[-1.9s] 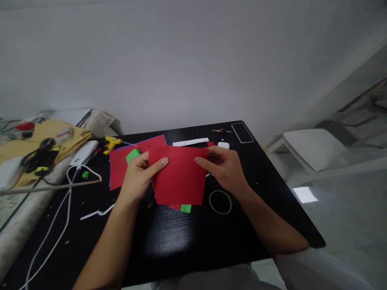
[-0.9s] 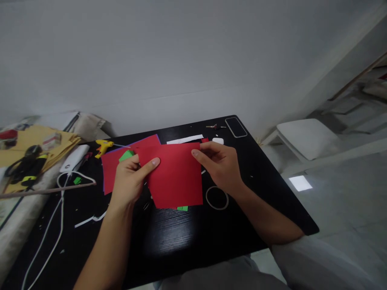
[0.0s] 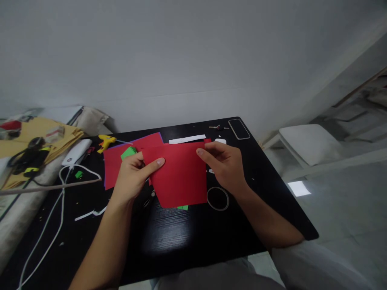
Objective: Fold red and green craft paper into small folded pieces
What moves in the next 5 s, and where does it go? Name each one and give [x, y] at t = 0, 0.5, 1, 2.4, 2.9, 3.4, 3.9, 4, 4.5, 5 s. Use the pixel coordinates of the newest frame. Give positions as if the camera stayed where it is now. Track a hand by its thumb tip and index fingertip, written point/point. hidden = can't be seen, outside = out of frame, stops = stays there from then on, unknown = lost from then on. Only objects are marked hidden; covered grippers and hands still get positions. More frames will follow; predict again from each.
red paper sheet: [178, 174] [179, 175] [180, 170] [192, 224] [184, 249] [183, 243] [184, 239] stops
left hand: [164, 159]/[161, 158] [149, 149]/[146, 167] [149, 148]/[153, 156] [182, 196]/[176, 205] [165, 222]/[159, 231] [182, 239]/[182, 219] [186, 239]/[185, 217] [187, 238]/[185, 217] [189, 231]/[186, 211] [192, 230]/[185, 210]
right hand: [197, 150]/[196, 152] [197, 148]/[198, 152] [198, 146]/[199, 149] [203, 184]/[205, 187] [206, 214]/[206, 217] [197, 232]/[188, 220] [193, 236]/[184, 217] [193, 236]/[183, 217] [196, 232]/[187, 215] [207, 228]/[203, 212]

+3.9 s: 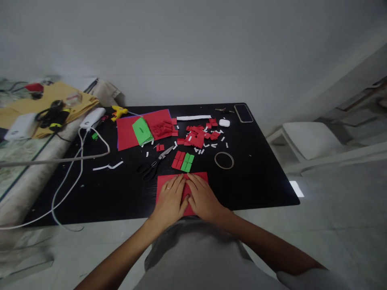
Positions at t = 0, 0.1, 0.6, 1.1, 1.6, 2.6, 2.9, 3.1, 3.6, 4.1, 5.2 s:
left hand: [186, 195]/[186, 180] [186, 195]/[186, 179] [188, 189]/[187, 175] [191, 189]/[186, 174] [172, 190]/[166, 175] [172, 192]/[166, 176] [171, 192]/[166, 176] [174, 190]/[167, 176] [187, 176]/[183, 184] [171, 176]/[166, 187] [187, 176]/[183, 185]
right hand: [191, 194]/[184, 179] [191, 193]/[184, 179] [194, 191]/[188, 177] [204, 189]/[202, 177] [203, 188]/[201, 177] [197, 174]/[200, 180] [208, 174]/[211, 180] [209, 173]/[211, 177] [196, 178]/[195, 179] stops

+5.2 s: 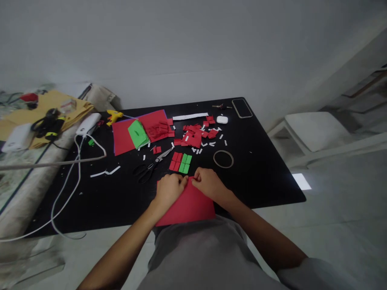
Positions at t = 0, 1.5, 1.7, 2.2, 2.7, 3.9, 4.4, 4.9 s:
left hand: [186, 177]/[183, 187] [170, 181]/[166, 193] [181, 182]/[176, 193] [181, 182]/[175, 193] [188, 177]/[184, 186] [174, 178]/[170, 187] stops
right hand: [195, 180]/[195, 180] [192, 176]/[195, 179] [193, 176]/[195, 179] [211, 172]/[213, 176] [196, 184]/[195, 183] [200, 188]/[191, 178] [210, 183]/[204, 174] [209, 182]/[204, 177]

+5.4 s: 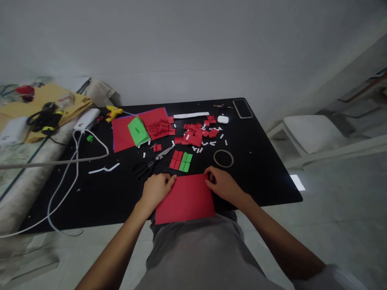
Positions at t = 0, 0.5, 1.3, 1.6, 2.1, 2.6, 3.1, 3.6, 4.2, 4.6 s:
left hand: [175, 176]/[170, 187] [175, 176]/[170, 187] [175, 176]/[170, 187] [175, 179]/[170, 189] [188, 196]/[191, 185] [187, 195]/[186, 181] [190, 191]/[187, 176] stops
right hand: [208, 181]/[205, 177] [208, 181]/[203, 175] [208, 181]/[204, 176] [207, 187]/[202, 182] [193, 196]/[186, 187] [191, 195]/[183, 184] [195, 192]/[189, 183] [198, 191]/[192, 183] stops

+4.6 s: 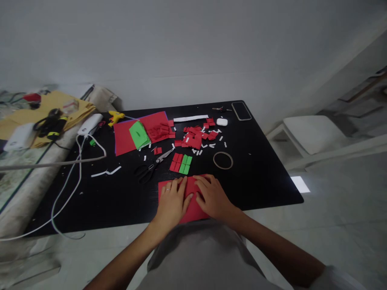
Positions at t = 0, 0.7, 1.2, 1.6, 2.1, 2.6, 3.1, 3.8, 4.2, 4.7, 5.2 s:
left hand: [190, 193]/[186, 177] [190, 193]/[186, 178] [190, 193]/[187, 178] [190, 193]/[186, 178] [190, 193]/[185, 179] [184, 193]/[179, 180] [178, 194]/[172, 181] stops
right hand: [198, 193]/[192, 185] [198, 193]/[192, 186] [198, 192]/[192, 186] [198, 192]/[192, 184] [199, 192]/[192, 185] [198, 192]/[193, 186] [196, 190]/[191, 184] [193, 188]/[187, 181] [210, 181]/[207, 177] [186, 177]/[189, 181] [205, 173]/[209, 179]

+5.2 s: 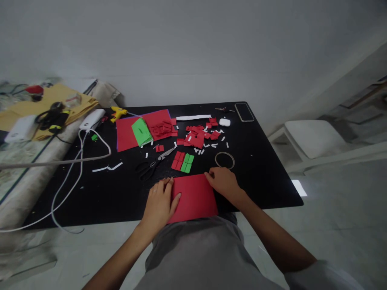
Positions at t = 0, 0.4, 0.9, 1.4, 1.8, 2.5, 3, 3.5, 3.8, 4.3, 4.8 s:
red paper sheet: [187, 197] [188, 199] [188, 200] [180, 199] [182, 199] [195, 146] [186, 103] [191, 115] [191, 115] [191, 108] [189, 136]
left hand: [179, 193]/[174, 179] [180, 186]/[176, 181] [185, 177]/[181, 185] [167, 181]/[160, 192] [162, 171]/[161, 181] [170, 137]/[175, 123] [160, 98]/[160, 104] [162, 98]/[145, 92] [166, 109]/[160, 101] [165, 108]/[162, 99] [183, 126]/[185, 127]
right hand: [206, 173]/[209, 178] [207, 171]/[210, 177] [200, 180]/[199, 181] [193, 223]/[188, 209] [196, 214]/[193, 216] [224, 125]/[226, 125] [225, 83]/[223, 77] [217, 94]/[229, 84] [215, 101]/[219, 93] [218, 101]/[220, 90] [198, 123]/[193, 117]

